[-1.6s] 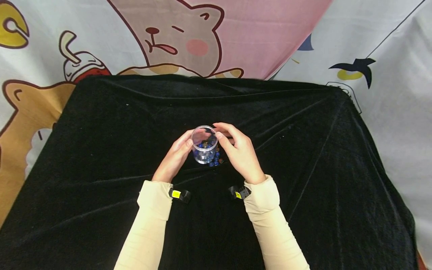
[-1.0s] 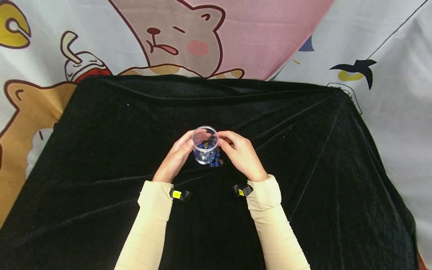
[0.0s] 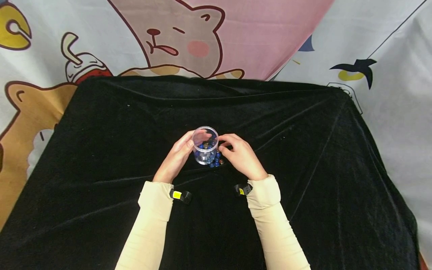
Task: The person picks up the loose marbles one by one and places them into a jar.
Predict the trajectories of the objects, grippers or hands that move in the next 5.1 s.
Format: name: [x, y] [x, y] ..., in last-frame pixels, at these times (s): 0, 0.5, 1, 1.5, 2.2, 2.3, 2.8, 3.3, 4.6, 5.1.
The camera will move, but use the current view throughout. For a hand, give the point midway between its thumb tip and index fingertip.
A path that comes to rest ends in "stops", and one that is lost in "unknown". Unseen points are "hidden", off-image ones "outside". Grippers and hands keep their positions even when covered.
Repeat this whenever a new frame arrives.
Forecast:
dark glass marble: hidden hidden hidden hidden hidden hidden [224, 155] [223, 153] [222, 135] [220, 132]
right hand: [223, 143] [220, 145] [219, 147] [221, 150] [224, 152] [224, 152] [226, 155] [226, 154] [227, 135] [224, 132]

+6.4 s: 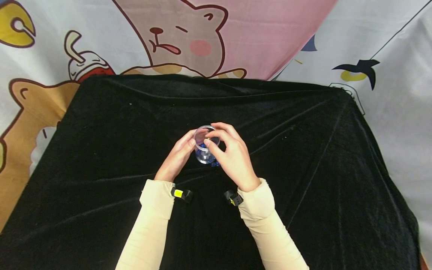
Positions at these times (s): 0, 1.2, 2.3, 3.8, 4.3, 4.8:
right hand: [211, 139] [213, 138] [226, 132] [226, 144] [228, 149] [228, 154]

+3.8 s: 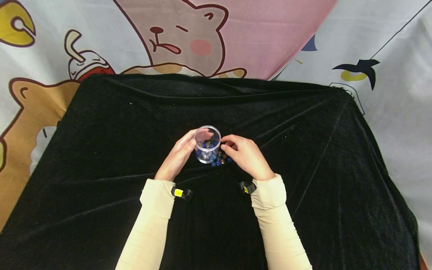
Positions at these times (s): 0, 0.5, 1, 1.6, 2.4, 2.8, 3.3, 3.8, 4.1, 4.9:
blue glass marble: [229, 160] hidden hidden [227, 157] [229, 152] [230, 147] [230, 143] [229, 139] [228, 137] [228, 131]
right hand: [226, 144] [228, 149] [228, 153] [229, 155] [233, 152] [233, 147] [233, 143] [233, 139] [232, 136] [231, 131]

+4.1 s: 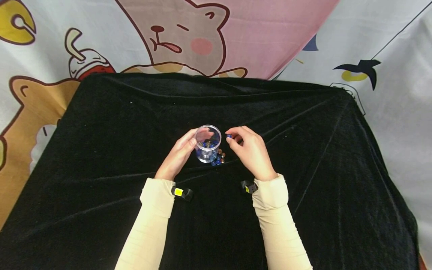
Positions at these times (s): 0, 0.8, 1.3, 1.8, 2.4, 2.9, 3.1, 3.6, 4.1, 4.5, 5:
blue glass marble: [229, 137] [228, 131] [227, 131] [222, 132] [216, 135] [213, 138] [212, 139] hidden hidden hidden hidden
right hand: [232, 136] [232, 131] [230, 130] [225, 131] [219, 135] [217, 138] [216, 138] [216, 139] [216, 139] [217, 138] [223, 132]

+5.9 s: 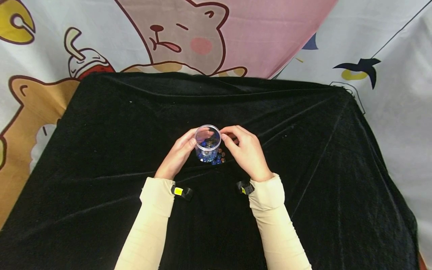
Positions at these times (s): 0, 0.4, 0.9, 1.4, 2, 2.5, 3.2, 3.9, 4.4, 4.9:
dark amber glass marble: [223, 154] [223, 154] [223, 154] hidden hidden [223, 153] [225, 155] [227, 149] stops
right hand: [226, 134] [226, 136] [225, 142] [224, 149] [225, 152] [225, 155] [229, 156] [232, 150] [232, 148] [232, 146]

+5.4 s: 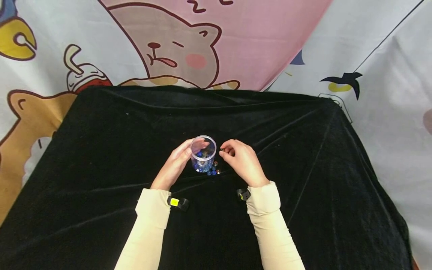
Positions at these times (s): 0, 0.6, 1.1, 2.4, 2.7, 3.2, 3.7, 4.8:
dark amber glass marble: [221, 150] [221, 148] [220, 148] [219, 147] [220, 147] [222, 143] [221, 140] [217, 138]
right hand: [226, 150] [225, 149] [224, 148] [223, 148] [223, 147] [226, 143] [225, 140] [221, 138]

